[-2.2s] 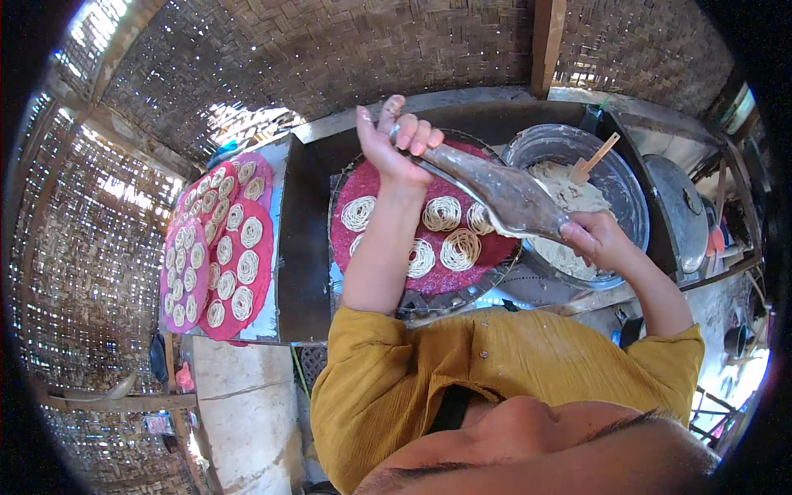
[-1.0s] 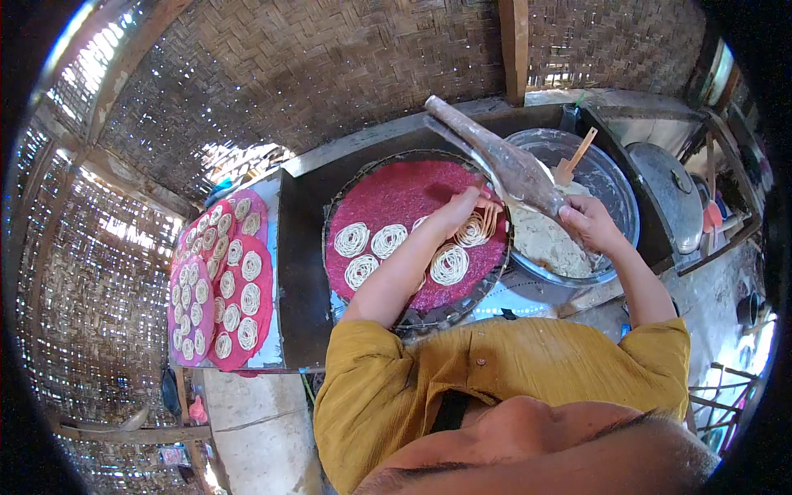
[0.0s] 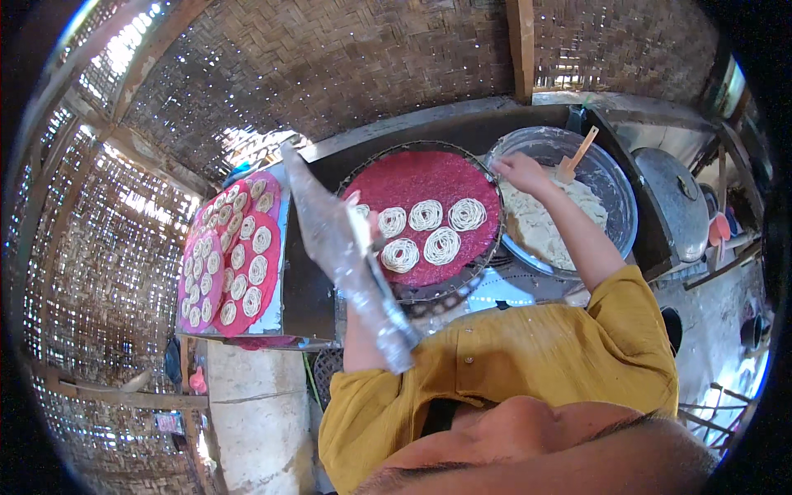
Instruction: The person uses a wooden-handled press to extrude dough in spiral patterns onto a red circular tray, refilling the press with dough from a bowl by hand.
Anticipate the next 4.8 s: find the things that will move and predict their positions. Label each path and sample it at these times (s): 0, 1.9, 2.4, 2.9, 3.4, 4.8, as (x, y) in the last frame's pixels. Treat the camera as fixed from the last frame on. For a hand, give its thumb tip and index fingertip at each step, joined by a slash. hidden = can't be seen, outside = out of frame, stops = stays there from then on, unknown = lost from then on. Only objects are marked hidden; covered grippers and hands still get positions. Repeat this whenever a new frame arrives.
wooden press handle with plunger: (332, 235) (642, 163) (533, 174) (479, 242) (486, 243) (538, 208)
wooden press handle with metal barrel: (365, 247) (504, 193) (406, 175) (371, 237) (387, 235) (507, 162)
dough-covered metal spoon: hidden (607, 242) (586, 247) (573, 250) (556, 263) (593, 121)
left hand: (355, 221)/(345, 203) (519, 197)/(521, 178) (452, 179)/(437, 144) (406, 242)/(381, 210) (432, 242)/(412, 202) (516, 177)/(506, 157)
right hand: (487, 168)/(495, 166) (694, 157)/(707, 148) (580, 242)/(584, 237) (593, 250)/(584, 245) (569, 261)/(561, 260) (644, 144)/(648, 131)

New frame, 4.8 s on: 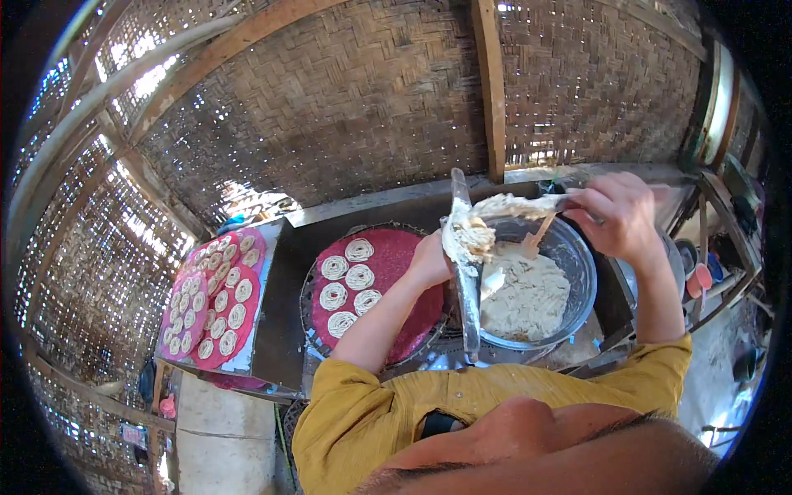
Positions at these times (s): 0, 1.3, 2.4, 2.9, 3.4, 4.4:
wooden press handle with plunger: (489, 283) (486, 280) (513, 266) (530, 207) (501, 251) (441, 281)
wooden press handle with metal barrel: (463, 241) (455, 232) (474, 211) (484, 203) (459, 196) (382, 199)
dough-covered metal spoon: (520, 205) (506, 226) (468, 186) (509, 189) (509, 199) (498, 229)
left hand: (469, 255)/(463, 236) (466, 248)/(461, 230) (466, 202)/(475, 192) (495, 208)/(481, 189) (475, 204)/(468, 190) (385, 225)/(396, 207)
right hand: (577, 220)/(579, 208) (558, 224)/(567, 216) (519, 229)/(522, 223) (536, 209)/(542, 200) (546, 238)/(547, 234) (531, 249)/(533, 242)

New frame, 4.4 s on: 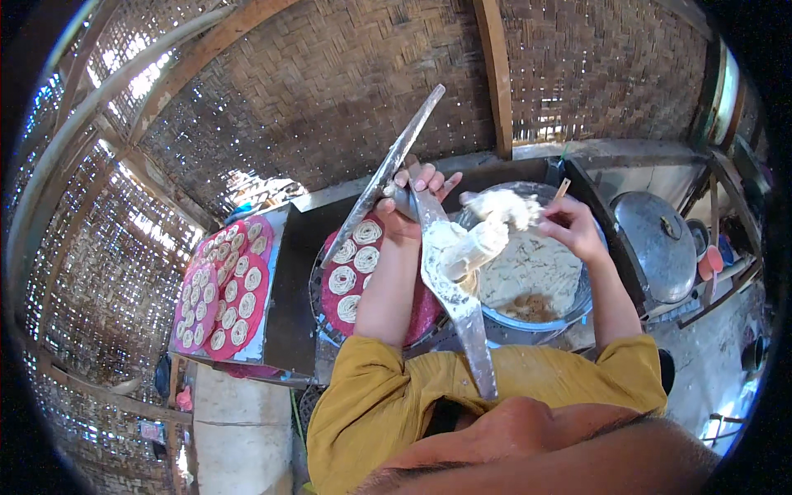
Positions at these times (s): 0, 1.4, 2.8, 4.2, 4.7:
wooden press handle with plunger: (450, 262) (464, 257) (413, 239) (392, 256) (429, 257)
wooden press handle with metal barrel: (386, 179) (358, 214) (391, 283) (369, 273) (405, 274)
dough-covered metal spoon: (507, 207) hidden (547, 304) stops
left hand: (390, 206)/(401, 187) (389, 213)/(396, 168) (311, 235)/(325, 158) (267, 244)/(281, 244) (302, 231)/(324, 224)
right hand: (542, 227)/(544, 220) (516, 240)/(449, 263) (502, 270)/(448, 287) (464, 286)/(451, 263) (494, 293)/(477, 268)

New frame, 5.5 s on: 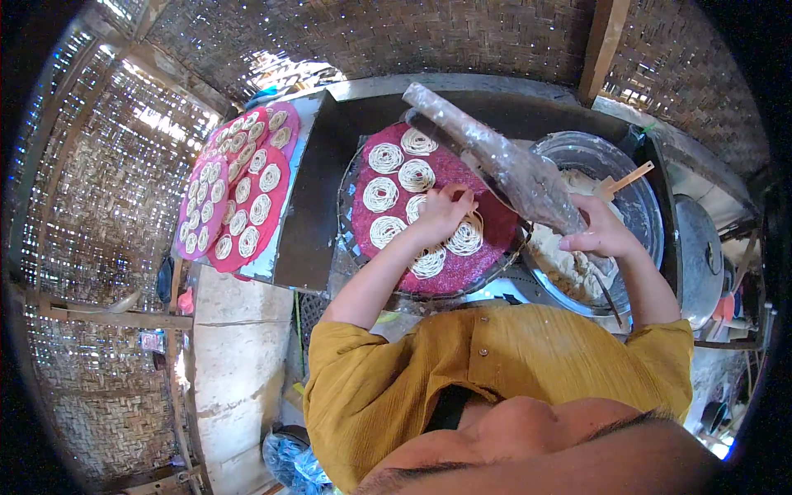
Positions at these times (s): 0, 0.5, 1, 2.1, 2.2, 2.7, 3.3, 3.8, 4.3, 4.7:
wooden press handle with plunger: (530, 183) (554, 167) (539, 179) (476, 174) (463, 190) (466, 196) (499, 189) (520, 162) (512, 148) (509, 161)
wooden press handle with metal barrel: (497, 192) (516, 168) (501, 190) (454, 200) (439, 211) (431, 211) (470, 203) (495, 177) (490, 175) (490, 182)
left hand: (471, 203)/(470, 194) (381, 252)/(346, 233) (344, 226)/(321, 200) (308, 136)/(339, 95) (292, 147)/(317, 100) (285, 154)/(314, 109) (455, 172)/(469, 171) (468, 204)/(457, 182) (347, 76)/(401, 41) (370, 96)/(407, 70)
right hand: (564, 250)/(551, 207) (587, 247)/(568, 206) (576, 254)/(556, 227) (529, 216)/(528, 211) (525, 232)/(524, 223) (520, 244)/(512, 222) (548, 241)/(542, 223) (554, 215)/(554, 207) (562, 179)/(547, 205) (540, 183)/(551, 208)

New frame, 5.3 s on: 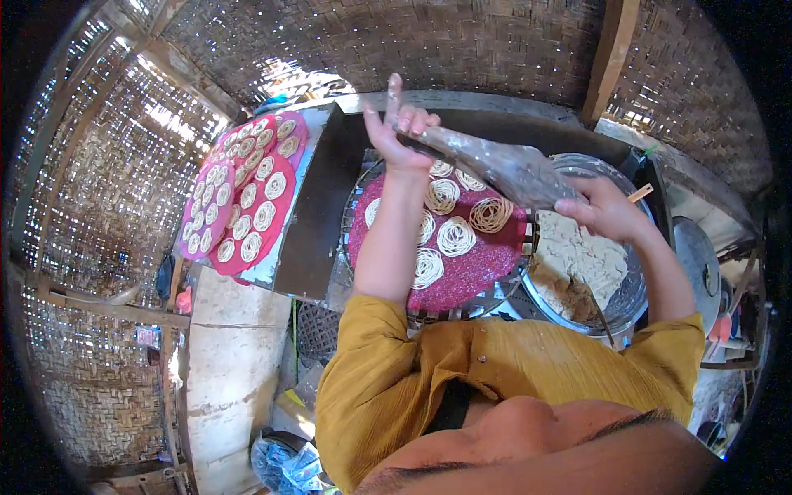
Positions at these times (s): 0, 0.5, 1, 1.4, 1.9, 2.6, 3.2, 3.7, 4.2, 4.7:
wooden press handle with plunger: (520, 173) (519, 197) (530, 188) (553, 170) (546, 176) (636, 308) (681, 244) (263, 181) (210, 223) (221, 209)
wooden press handle with metal barrel: (492, 206) (494, 209) (503, 202) (527, 177) (523, 190) (587, 260) (442, 192) (244, 269) (247, 286) (256, 266)
left hand: (360, 108)/(394, 80) (372, 117)/(415, 94) (500, 180)/(509, 186) (500, 193)/(493, 190) (518, 202)/(514, 182) (538, 274)/(547, 256) (502, 242)/(525, 151) (225, 262)/(228, 215) (220, 288)/(219, 247) (225, 282)/(226, 243)
right hand: (558, 211)/(554, 188) (557, 232)/(559, 226) (564, 227)/(568, 231) (582, 217)/(581, 223) (575, 215)/(558, 242) (651, 296)/(685, 224) (728, 284)/(723, 260) unknown

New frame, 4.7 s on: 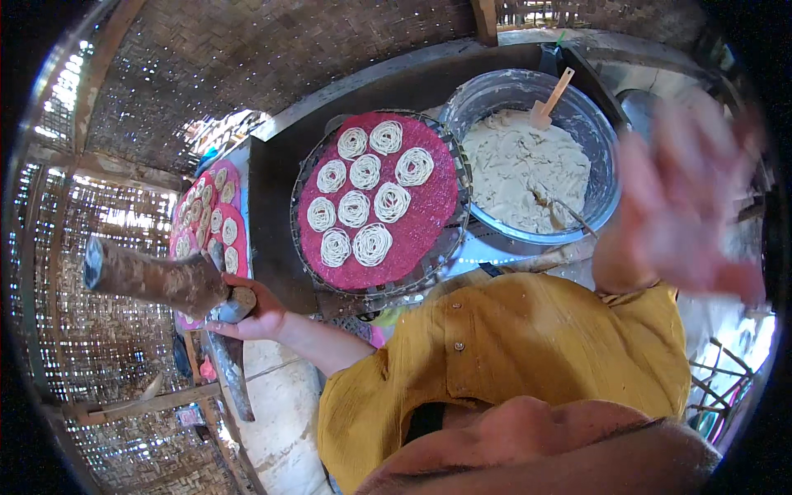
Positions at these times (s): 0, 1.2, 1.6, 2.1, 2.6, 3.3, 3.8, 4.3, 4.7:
wooden press handle with plunger: (179, 282) (207, 299) (352, 238) (514, 183) (522, 175) (476, 196) (487, 186) (503, 174) (505, 179)
wooden press handle with metal barrel: (228, 316) (229, 344) (232, 298) (478, 141) (484, 123) (492, 124) (432, 107) (457, 121) (465, 127)
dough-covered metal spoon: (569, 214) (537, 166) (568, 181) (567, 100) (545, 136) (570, 123) (534, 81) (556, 103) (525, 147)
left hand: (207, 339)/(197, 308) (207, 357)/(197, 323) (248, 280)/(225, 254) (491, 160)/(470, 130) (504, 142)/(481, 118) (493, 132)/(473, 110) (461, 126)/(457, 90) (477, 139)/(462, 111) (483, 137)/(466, 115)
right hand: (704, 223)/(673, 69) (551, 177)/(549, 172) (581, 182)/(578, 179) (627, 125)/(605, 133) (563, 137)/(565, 120) (586, 119)/(591, 110) (586, 89)/(603, 80) (597, 97)/(616, 85) (538, 139)/(545, 122)

